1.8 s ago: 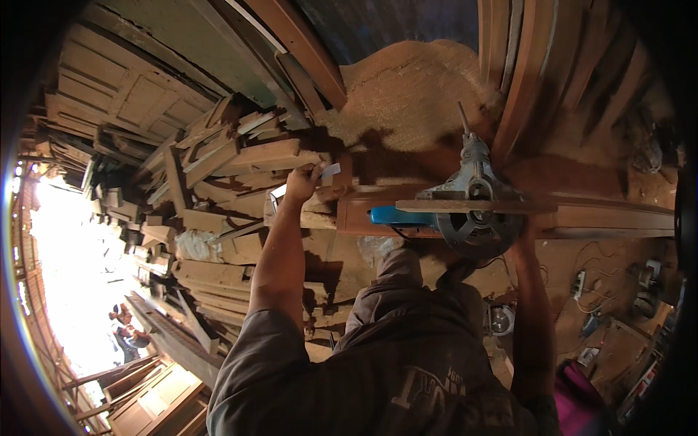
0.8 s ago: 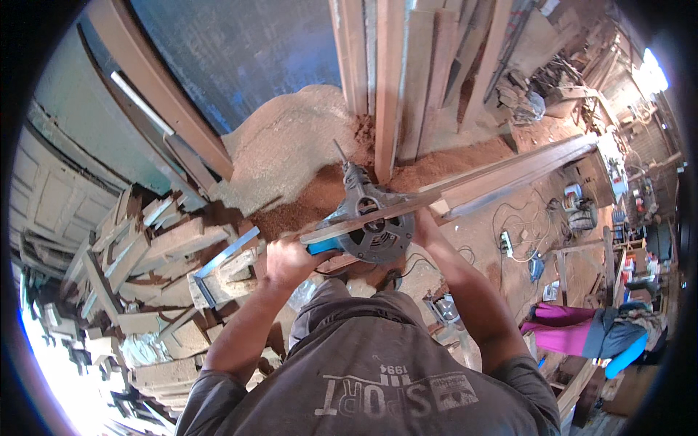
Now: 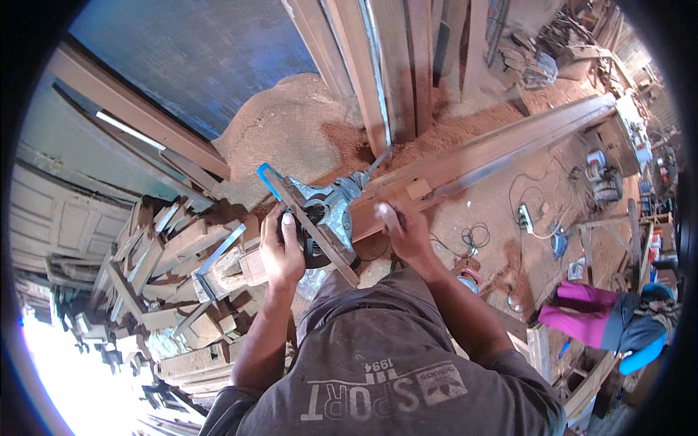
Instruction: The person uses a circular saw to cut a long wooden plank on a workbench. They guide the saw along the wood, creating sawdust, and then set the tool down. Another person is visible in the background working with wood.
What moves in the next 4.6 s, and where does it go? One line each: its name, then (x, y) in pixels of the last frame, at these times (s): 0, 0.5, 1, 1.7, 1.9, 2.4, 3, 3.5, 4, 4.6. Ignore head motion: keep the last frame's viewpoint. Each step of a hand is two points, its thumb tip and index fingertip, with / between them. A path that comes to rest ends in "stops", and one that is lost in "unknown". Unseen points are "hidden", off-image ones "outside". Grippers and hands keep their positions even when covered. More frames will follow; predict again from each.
blue power router with wooden fence: (325, 211) (322, 206) (327, 214) (327, 211) (333, 209) (330, 209) (348, 196) (344, 184) (334, 207) (349, 204)
long black rubber strap: (353, 183) (353, 188) (377, 204) (391, 192) (403, 183) (458, 203) (398, 180) (473, 151) (497, 133) (438, 130)
left hand: (287, 217)/(283, 206) (313, 206)/(280, 204) (312, 211)/(287, 197) (312, 214)/(290, 194) (313, 211)/(291, 194) (312, 210)/(285, 194) (323, 210)/(294, 191) (319, 203)/(289, 189) (298, 198)/(287, 193) (244, 239)/(231, 233)
right hand: (380, 208)/(376, 208) (354, 184)/(356, 178) (380, 200)/(370, 221) (437, 174)/(437, 178) (472, 152)/(473, 157) (574, 123)/(569, 125) (383, 165)/(380, 186) (421, 121)/(419, 131) (468, 158)/(469, 155) (472, 121)/(463, 122)

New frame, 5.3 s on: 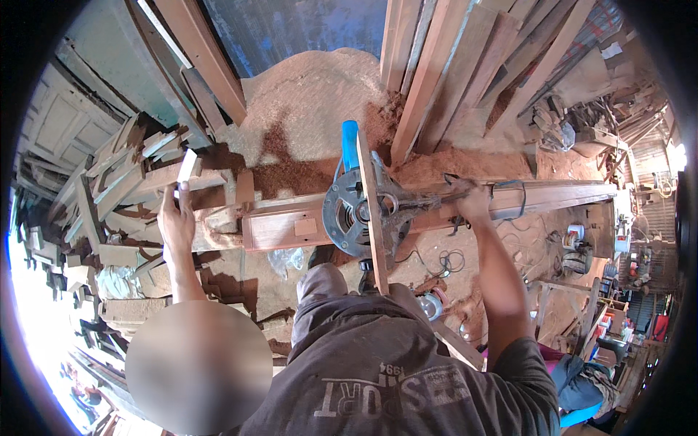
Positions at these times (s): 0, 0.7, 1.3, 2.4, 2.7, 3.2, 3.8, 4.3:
metal try square with black handle: (187, 174) (252, 252) (257, 233) (252, 253) (258, 237) (265, 233) (262, 234) (257, 237)
left hand: (184, 185)/(181, 189) (323, 221)/(310, 224) (330, 215)/(315, 223) (330, 222)/(305, 218) (337, 214)/(310, 217) (347, 211)/(321, 213) (347, 212)/(321, 217) (349, 208)/(319, 221)
right hand: (455, 188)/(458, 176) (424, 214)/(421, 185) (426, 217)/(423, 191) (434, 216)/(433, 190) stops

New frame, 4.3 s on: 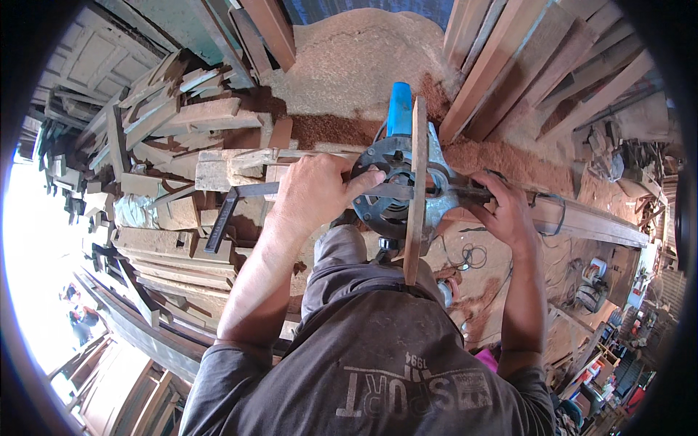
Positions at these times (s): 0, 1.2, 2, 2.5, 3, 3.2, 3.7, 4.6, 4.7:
blue power router with wooden fence: (408, 186) (405, 192) (410, 197) stops
left hand: (383, 177)/(347, 184) (377, 180)/(342, 188) (379, 186)/(335, 200) stops

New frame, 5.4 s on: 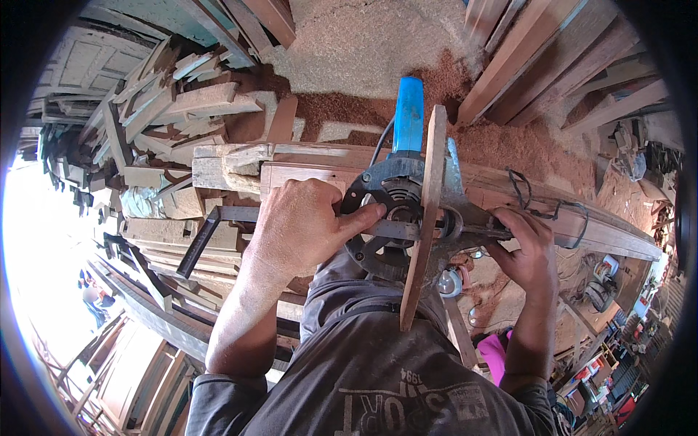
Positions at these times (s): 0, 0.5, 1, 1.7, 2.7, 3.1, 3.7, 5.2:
blue power router with wooden fence: (417, 217) (416, 216) (417, 215) (414, 214) (416, 213) (424, 205) (440, 197) (375, 171)
metal try square with black handle: (255, 215) (255, 213) (256, 214) (256, 213) (256, 212) (231, 198) (216, 154) (234, 157)
left hand: (382, 215)/(330, 224) (382, 213)/(328, 224) (382, 214)/(331, 223) (381, 214)/(329, 224) (383, 212)/(330, 222) (339, 198)/(303, 201) (263, 143)/(248, 150) (522, 313)/(550, 276)
right hand: (490, 242)/(496, 210) (489, 243)/(496, 211) (489, 242)/(495, 210) (489, 242)/(495, 210) (490, 242)/(495, 209) (486, 241)/(500, 199) (482, 241)/(509, 190) (541, 227)/(544, 224)

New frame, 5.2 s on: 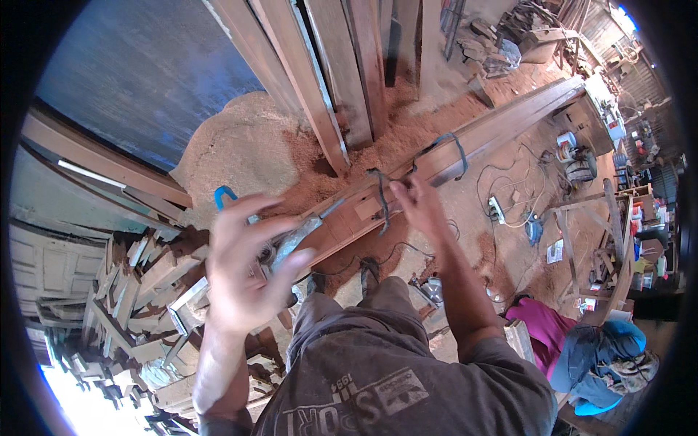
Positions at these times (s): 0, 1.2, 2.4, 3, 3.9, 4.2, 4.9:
long black rubber strap: (416, 167) (450, 176) (293, 205) (305, 215) (332, 250) (313, 219) (332, 250)
left hand: (301, 255)/(284, 219) (496, 174)/(481, 149) (285, 215)/(280, 206) (293, 236)/(292, 225) (300, 233)/(297, 231) stops
right hand: (391, 187)/(398, 182) (459, 201)/(475, 164) (309, 216)/(306, 220) (306, 220)/(300, 218) (339, 281)/(352, 279) (295, 206)/(306, 196) (326, 268)/(333, 264)

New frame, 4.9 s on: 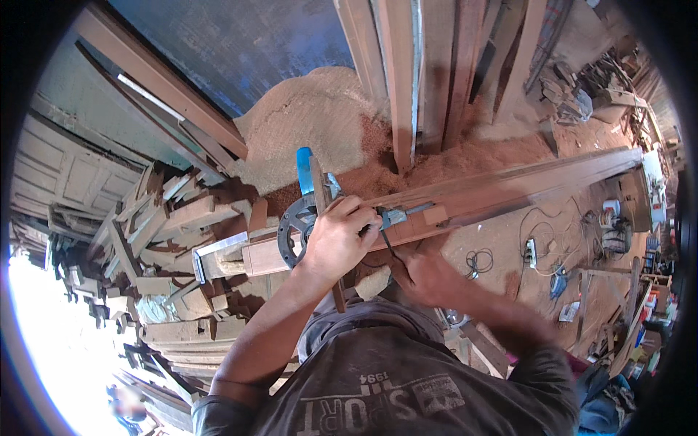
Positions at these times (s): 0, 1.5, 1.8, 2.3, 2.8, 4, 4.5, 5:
long black rubber strap: (388, 244) (383, 248) (413, 235) (401, 226) (388, 218) (442, 197) (372, 221) (370, 210)
left hand: (374, 224)/(372, 220) (385, 225)/(373, 203) (371, 211)/(366, 198) (386, 219)/(377, 204) (380, 212)/(372, 200) (361, 212)/(355, 199) (383, 217)/(369, 209) (359, 202)/(349, 189)
right hand: (391, 261)/(396, 259) (384, 269)/(391, 280) (402, 208)/(407, 203) (366, 207)/(362, 203) (415, 234)/(427, 227) (374, 190)/(369, 185) (360, 261)/(365, 262) (338, 186)/(385, 179)

